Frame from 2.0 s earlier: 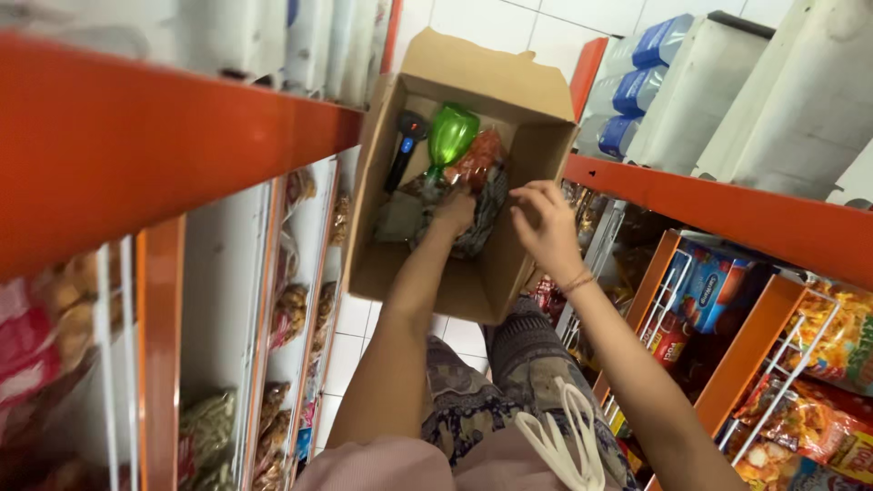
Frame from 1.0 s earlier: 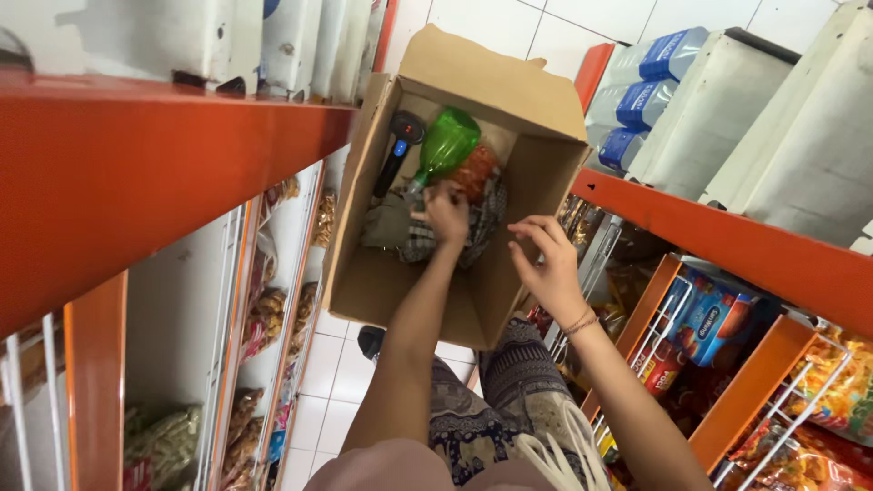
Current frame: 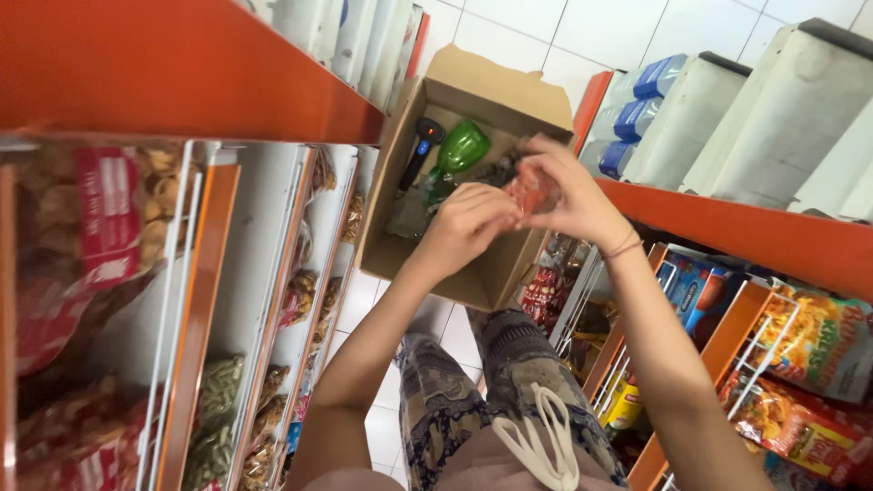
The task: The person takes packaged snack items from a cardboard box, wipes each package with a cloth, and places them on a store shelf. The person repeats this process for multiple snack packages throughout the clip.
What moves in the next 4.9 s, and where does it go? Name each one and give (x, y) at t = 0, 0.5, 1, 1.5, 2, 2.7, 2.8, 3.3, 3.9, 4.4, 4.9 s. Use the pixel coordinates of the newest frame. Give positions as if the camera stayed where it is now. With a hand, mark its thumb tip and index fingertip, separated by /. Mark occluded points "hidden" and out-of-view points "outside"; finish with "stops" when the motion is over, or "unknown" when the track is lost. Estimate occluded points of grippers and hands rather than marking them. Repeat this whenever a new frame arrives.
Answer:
clear bag of orange-red crackers: (529, 195) (519, 291) (484, 319) (511, 318) (486, 326) (589, 233) (593, 230) (588, 228) (497, 248) (616, 353) (633, 356)
olive green cloth: (408, 215) (408, 215) (408, 215) (408, 215) (408, 215) (408, 215) (402, 217) (428, 214) (579, 295) (485, 328) (405, 252)
left hand: (509, 219)/(510, 213) (465, 269)/(468, 239) (369, 307)/(412, 291) outside (449, 336)/(432, 292) (425, 235)/(423, 222) (427, 231)/(425, 220) (424, 207)/(430, 201) (593, 383)/(656, 342) (504, 414)/(477, 376) (399, 336)/(353, 245)
right hand: (521, 219)/(523, 162) (561, 245)/(562, 199) (596, 244)/(557, 243) (549, 273)/(487, 246) (524, 338)/(520, 277) (613, 221)/(617, 204) (616, 218)/(621, 204) (617, 219)/(616, 208) (636, 282)/(576, 240) outside/(737, 269) outside

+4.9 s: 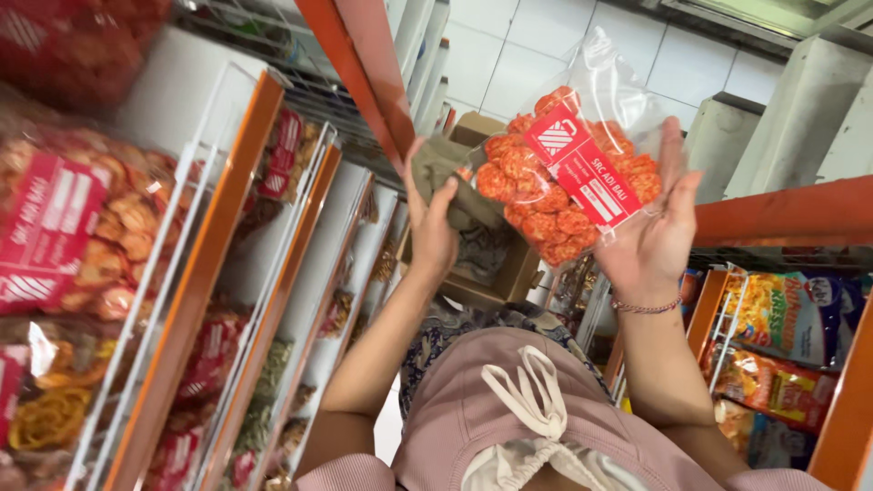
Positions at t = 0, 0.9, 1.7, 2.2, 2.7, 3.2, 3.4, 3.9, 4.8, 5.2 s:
clear bag of orange-red crackers: (573, 170) (555, 199) (563, 172) (584, 216) (579, 233) (592, 232) (594, 217) (587, 176) (595, 177) (619, 170)
olive green cloth: (450, 177) (492, 258) (549, 240) (449, 218) (432, 248) stops
checkered cloth: (482, 251) (482, 251) (482, 251) (482, 251) (482, 251) (500, 219) (536, 206) (554, 192) (505, 191) (573, 229)
left hand: (452, 185)/(429, 142) (470, 270)/(524, 248) (567, 298)/(596, 274) (478, 190)/(481, 184) (462, 243)/(470, 217) (504, 250)/(507, 235) (527, 236)/(530, 208) (619, 248)/(617, 209) (570, 234)/(522, 186) (633, 323)/(649, 275)
right hand: (706, 171)/(670, 118) (636, 209)/(594, 175) (676, 213)/(643, 158) (674, 212)/(628, 184) (640, 219)/(612, 214) (647, 219)/(617, 209) (637, 212)/(617, 199) (665, 237)/(615, 210) (643, 183)/(632, 141) (681, 202)/(633, 182)

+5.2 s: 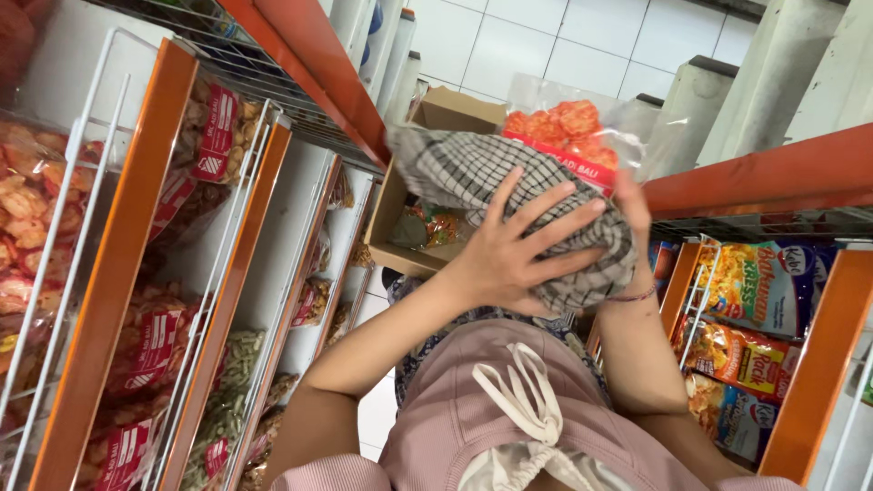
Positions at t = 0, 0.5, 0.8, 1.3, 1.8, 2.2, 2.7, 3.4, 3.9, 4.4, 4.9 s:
clear bag of orange-red crackers: (570, 140) (557, 188) (556, 182) (423, 160) (223, 122) (16, 3) outside (28, 23) (66, 75) stops
checkered cloth: (525, 205) (505, 126) (488, 160) (477, 185) (468, 206) stops
left hand: (577, 300)/(590, 249) (502, 132)/(485, 102) (484, 142)/(475, 123) (395, 181)/(359, 135) (187, 229)/(122, 214) (12, 148)/outside (64, 133)/(7, 129) (73, 138)/(7, 131) (285, 189)/(261, 172) (425, 242)/(419, 233) (436, 217)/(405, 203)
right hand: (630, 171)/(584, 153) (600, 184)/(569, 147) (619, 165)/(583, 131) (454, 212)/(449, 172) (297, 135)/(274, 81) outside (50, 69)/outside (82, 64)/outside (264, 134)/(249, 100) (470, 164)/(466, 150) (478, 178)/(474, 165)

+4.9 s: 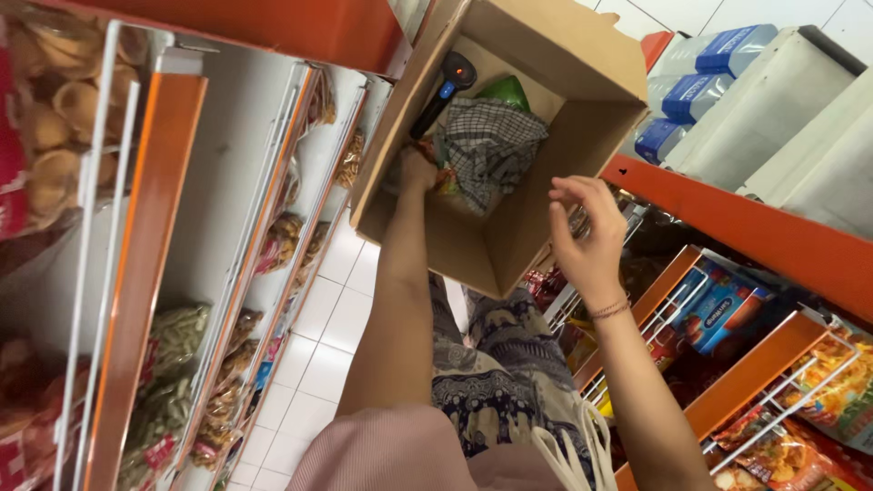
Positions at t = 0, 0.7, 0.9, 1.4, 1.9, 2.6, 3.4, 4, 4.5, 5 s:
clear bag of multicolored crackers: (439, 170) (452, 169) (452, 162) (535, 202) outside outside outside outside outside outside
left hand: (453, 165)/(411, 134) (436, 175)/(427, 170) (442, 179)/(433, 180) (442, 269)/(437, 264) outside outside outside outside outside outside
right hand: (556, 201)/(558, 182) (532, 215)/(530, 195) (538, 214)/(535, 194) (570, 204)/(606, 147) outside/(721, 366) outside outside outside outside outside

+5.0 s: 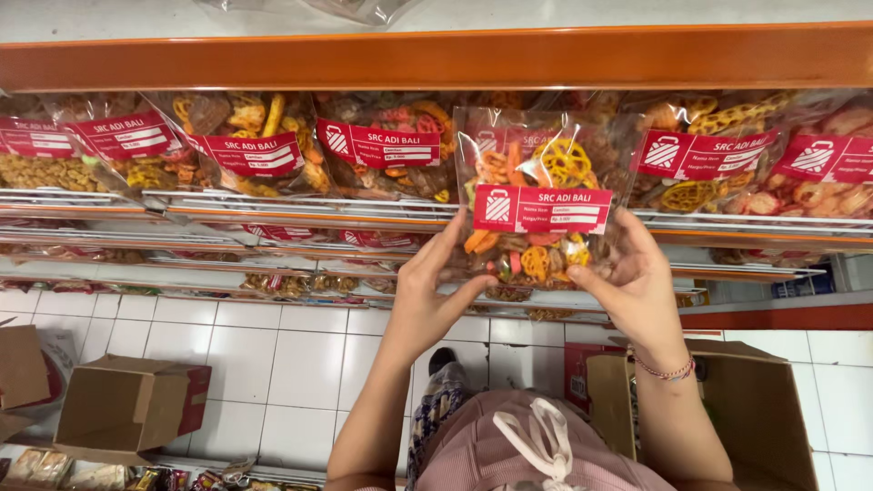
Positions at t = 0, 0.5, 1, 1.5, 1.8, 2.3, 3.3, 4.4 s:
clear bag of multicolored crackers: (539, 202) (543, 142) (544, 145) (544, 141) (546, 144) (548, 143) (544, 149) hidden
left hand: (491, 275)/(463, 200) (492, 206)/(464, 181) (490, 210)/(471, 183) (491, 193)/(475, 169) (486, 200)/(476, 174) (484, 192)/(473, 172) (513, 265)/(498, 235) (670, 421)/(670, 402)
right hand: (573, 266)/(606, 199) (576, 190)/(626, 176) (580, 205)/(598, 170) (583, 195)/(598, 159) (579, 207)/(597, 179) (586, 201)/(595, 169) (565, 236)/(613, 199) outside

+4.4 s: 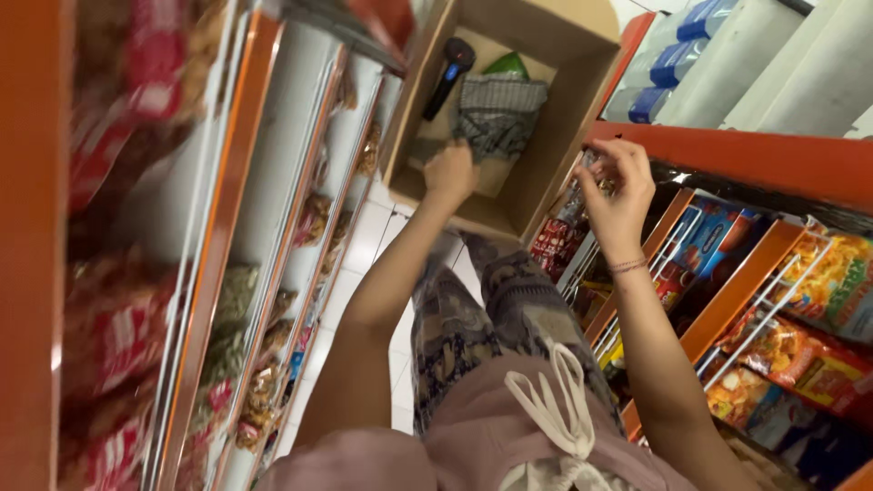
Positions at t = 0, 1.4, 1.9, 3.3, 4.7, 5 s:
olive green cloth: (430, 153) (430, 147) (502, 126) (560, 113) (532, 170) (439, 282)
checkered cloth: (496, 116) (527, 117) (543, 113) (583, 104) (570, 170) (455, 302)
black barcode scanner: (449, 74) (449, 74) (449, 74) (470, 79) (452, 196) (361, 368)
green spray bottle: (506, 67) (506, 67) (506, 67) (512, 76) (475, 140) (333, 319)
left hand: (477, 166)/(461, 149) (468, 139)/(459, 129) (497, 134)/(488, 129) (484, 102)/(484, 98) (465, 217)/(449, 209) (398, 392)/(379, 358)
right hand: (579, 168)/(595, 144) (560, 160)/(544, 116) (560, 124)/(566, 113) (558, 125)/(584, 82) (534, 174)/(564, 118) (441, 285)/(447, 229)

